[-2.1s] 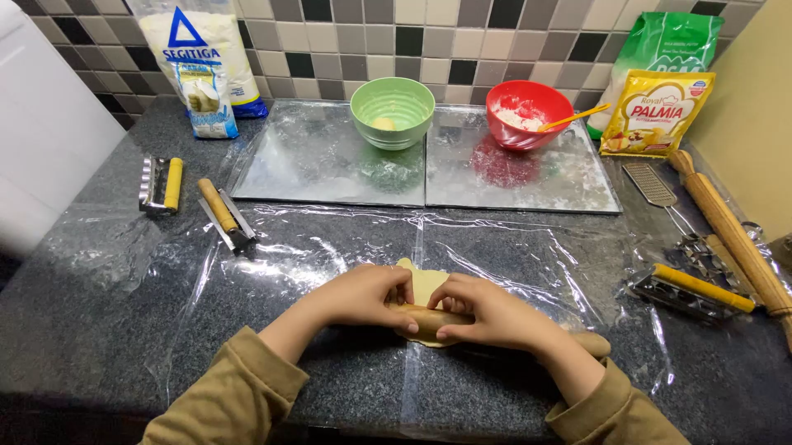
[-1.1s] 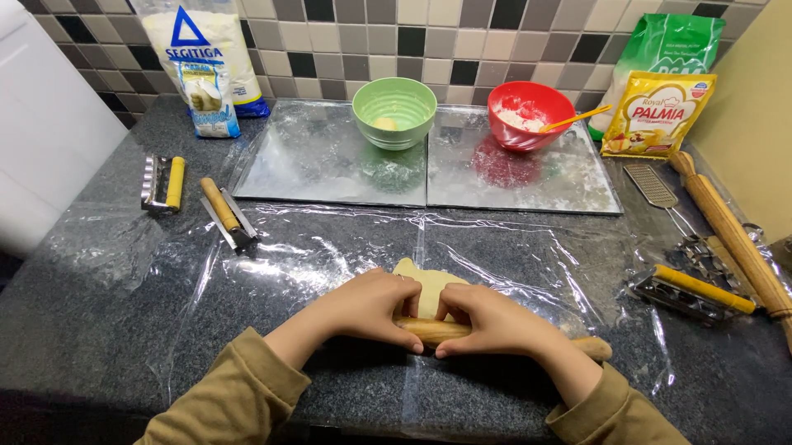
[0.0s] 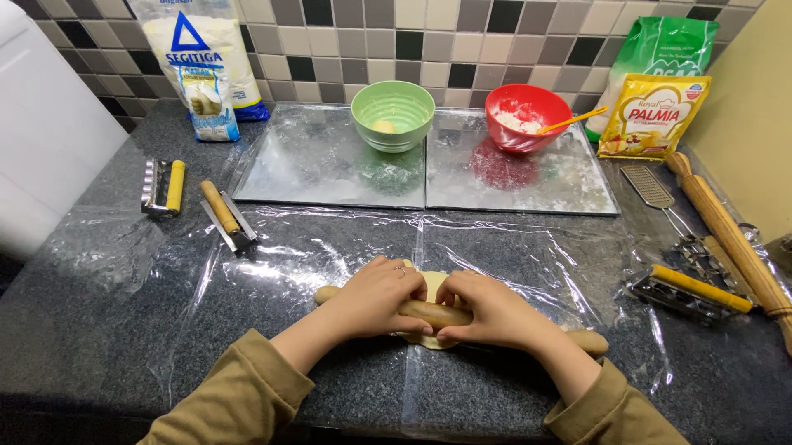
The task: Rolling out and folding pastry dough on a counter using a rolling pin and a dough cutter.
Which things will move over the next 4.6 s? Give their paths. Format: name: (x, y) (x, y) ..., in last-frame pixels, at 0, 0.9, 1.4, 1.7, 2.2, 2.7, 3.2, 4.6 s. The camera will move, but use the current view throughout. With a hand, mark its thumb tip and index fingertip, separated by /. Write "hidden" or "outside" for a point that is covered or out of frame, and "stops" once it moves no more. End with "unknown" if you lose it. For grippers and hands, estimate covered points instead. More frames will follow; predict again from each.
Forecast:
wooden rolling pin: (455, 319) (458, 307) (455, 297) (457, 292) (456, 284) (456, 278) (456, 273) (454, 282)
left hand: (427, 333)/(417, 300) (423, 322)/(417, 289) (427, 298)/(418, 278) (422, 305)/(414, 272) (420, 294)/(411, 264) (418, 286)/(411, 261) (416, 284)/(412, 250) (404, 291)/(417, 265)
right hand: (439, 338)/(447, 307) (442, 320)/(446, 297) (443, 305)/(449, 287) (446, 296)/(447, 280) (447, 288)/(452, 274) (451, 288)/(453, 265) (455, 268)/(455, 263) (447, 287)/(441, 270)

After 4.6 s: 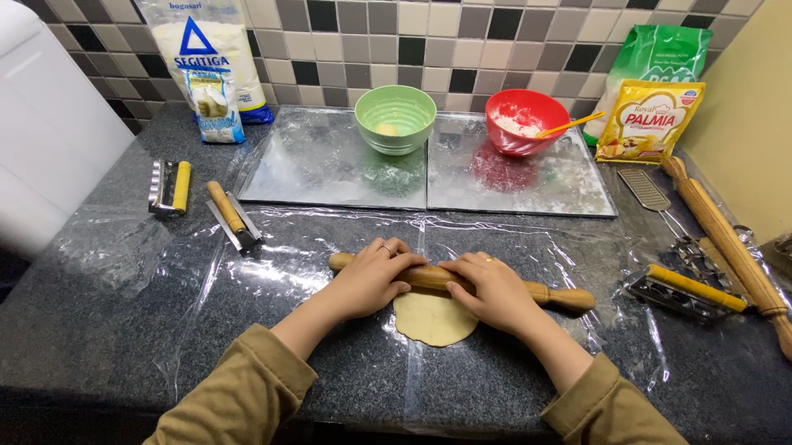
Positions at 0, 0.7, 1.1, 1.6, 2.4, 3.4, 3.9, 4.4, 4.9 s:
wooden rolling pin: (455, 281) (458, 288) (455, 290) (454, 295) (455, 302) (455, 321) (455, 326) (510, 256) (501, 235)
left hand: (407, 289)/(419, 263) (420, 294)/(417, 274) (422, 297)/(418, 277) (421, 308)/(415, 282) (425, 315)/(420, 292) (431, 341)/(431, 309) (434, 335)/(422, 308) (406, 251)/(403, 236) (419, 294)/(417, 266)
right hand: (449, 286)/(442, 269) (447, 302)/(444, 276) (447, 298)/(440, 279) (446, 303)/(442, 284) (444, 315)/(444, 295) (443, 337)/(447, 309) (441, 347)/(442, 319) (496, 264)/(496, 240) (489, 246)/(485, 224)

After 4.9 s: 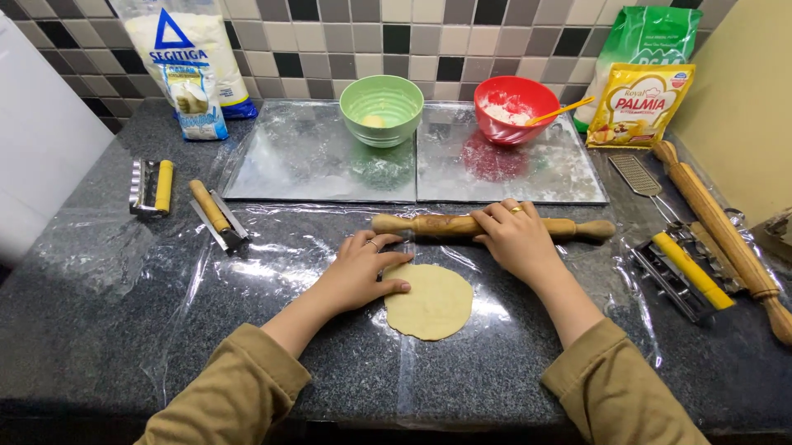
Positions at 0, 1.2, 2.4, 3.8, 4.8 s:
wooden rolling pin: (491, 227) (549, 223) (549, 223) (438, 305) (439, 253)
left hand: (410, 289)/(407, 261) (403, 256)/(396, 255) (409, 272)/(409, 264) (412, 320)/(402, 259) (413, 216)/(393, 191)
right hand: (480, 238)/(476, 215) (406, 281)/(404, 254) (445, 265)/(444, 225) (424, 314)/(419, 289) (461, 214)/(472, 193)

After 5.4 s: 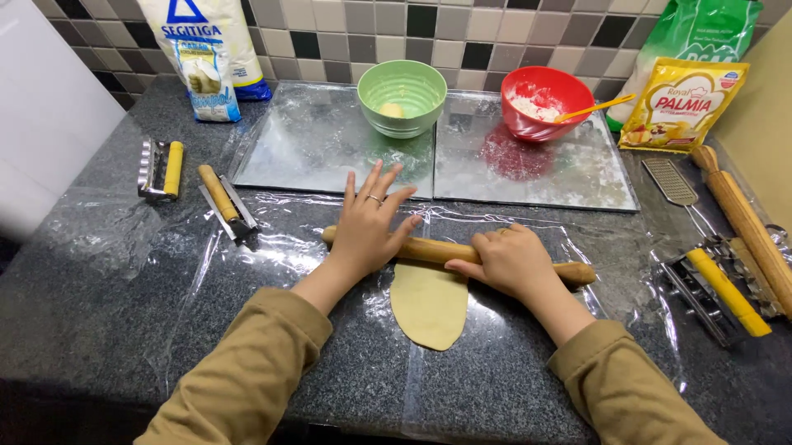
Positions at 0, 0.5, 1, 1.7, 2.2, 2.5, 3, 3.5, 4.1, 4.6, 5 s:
wooden rolling pin: (454, 255) (491, 231) (490, 229) (490, 233) (491, 240) stops
flat sheet of pastry dough: (428, 299) (428, 299) (430, 295) (432, 296) (432, 300) (457, 252) (419, 303) (432, 281) (439, 301) (435, 310) (438, 312)
left hand: (421, 218)/(412, 190) (425, 265)/(426, 242) (434, 254)/(425, 246) (440, 253)/(428, 246) (432, 237)/(436, 233) (431, 238)/(436, 234) (442, 293)/(449, 269) (412, 271)/(413, 247) (420, 283)/(423, 260) (414, 280)/(412, 255) (429, 315)/(436, 258)
right hand: (450, 264)/(485, 251) (486, 238)/(518, 228) (480, 229)/(493, 220) (471, 229)/(472, 221) (446, 277)/(442, 279) (489, 224)/(482, 220) (436, 304)/(429, 254) (457, 271)/(456, 269) (468, 296)/(468, 293) (461, 293)/(462, 292) (472, 279)/(472, 263)

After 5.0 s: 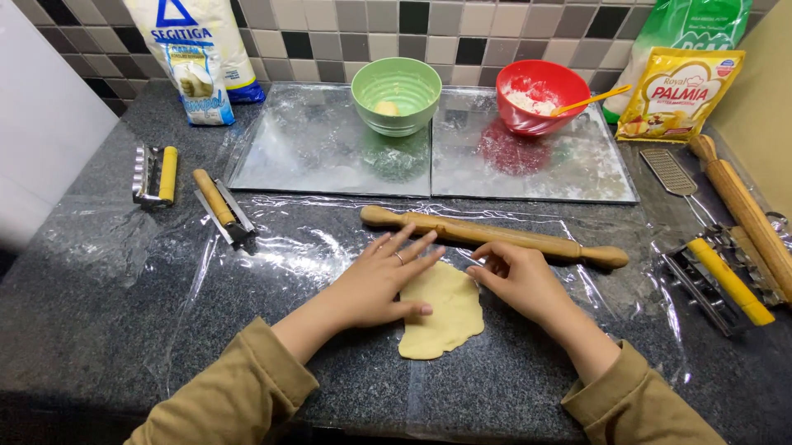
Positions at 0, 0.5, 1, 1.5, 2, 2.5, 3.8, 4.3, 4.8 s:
wooden rolling pin: (493, 236) (493, 236) (492, 233) (457, 296) (457, 270) (454, 247) (490, 227) stops
flat sheet of pastry dough: (441, 309) (440, 310) (440, 310) (440, 310) (440, 310) (440, 310) (440, 305) (456, 297) (444, 306)
left hand: (432, 313)/(438, 255) (434, 325)/(434, 263) (424, 270)/(410, 217) (455, 314)/(434, 235) (447, 248)/(420, 198) (436, 198)/(411, 171) (431, 254)/(429, 250) (447, 268)/(456, 246) (420, 337)/(429, 281)
right hand: (474, 275)/(475, 258) (478, 294)/(459, 285) (509, 255)/(505, 211) (482, 311)/(480, 285) (470, 249)/(466, 224) (471, 209)/(472, 202) (456, 245)/(458, 226) (463, 262)/(454, 259) (498, 314)/(471, 290)

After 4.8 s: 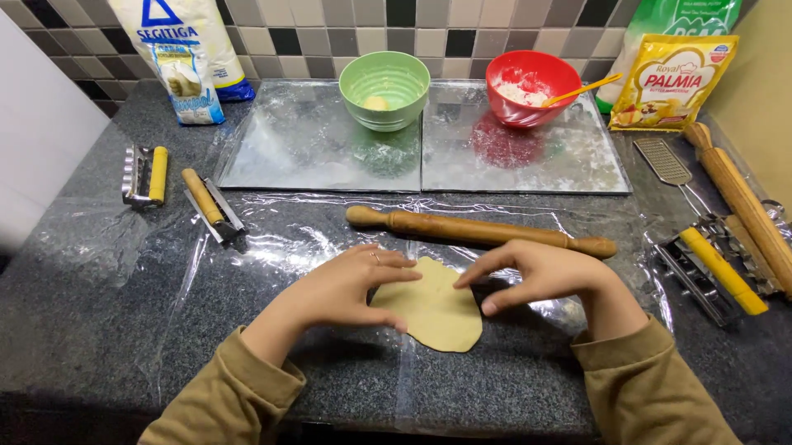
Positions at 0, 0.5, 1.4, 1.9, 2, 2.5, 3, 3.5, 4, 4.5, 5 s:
left hand: (407, 335)/(417, 279) (409, 287)/(409, 271) (409, 334)/(424, 275) (410, 354)/(429, 283) (411, 354)/(428, 275) (414, 353)/(428, 269) (410, 346)/(428, 278) (411, 352)/(425, 275) (410, 346)/(423, 272) (406, 338)/(423, 274) (404, 334)/(425, 269)
right hand: (485, 311)/(458, 288) (440, 282)/(441, 266) (451, 326)/(445, 281) (446, 338)/(432, 287) (450, 341)/(438, 282) (446, 346)/(433, 287) (447, 338)/(438, 274) (446, 348)/(435, 286) (448, 342)/(437, 277) (449, 343)/(433, 288) (461, 325)/(448, 265)

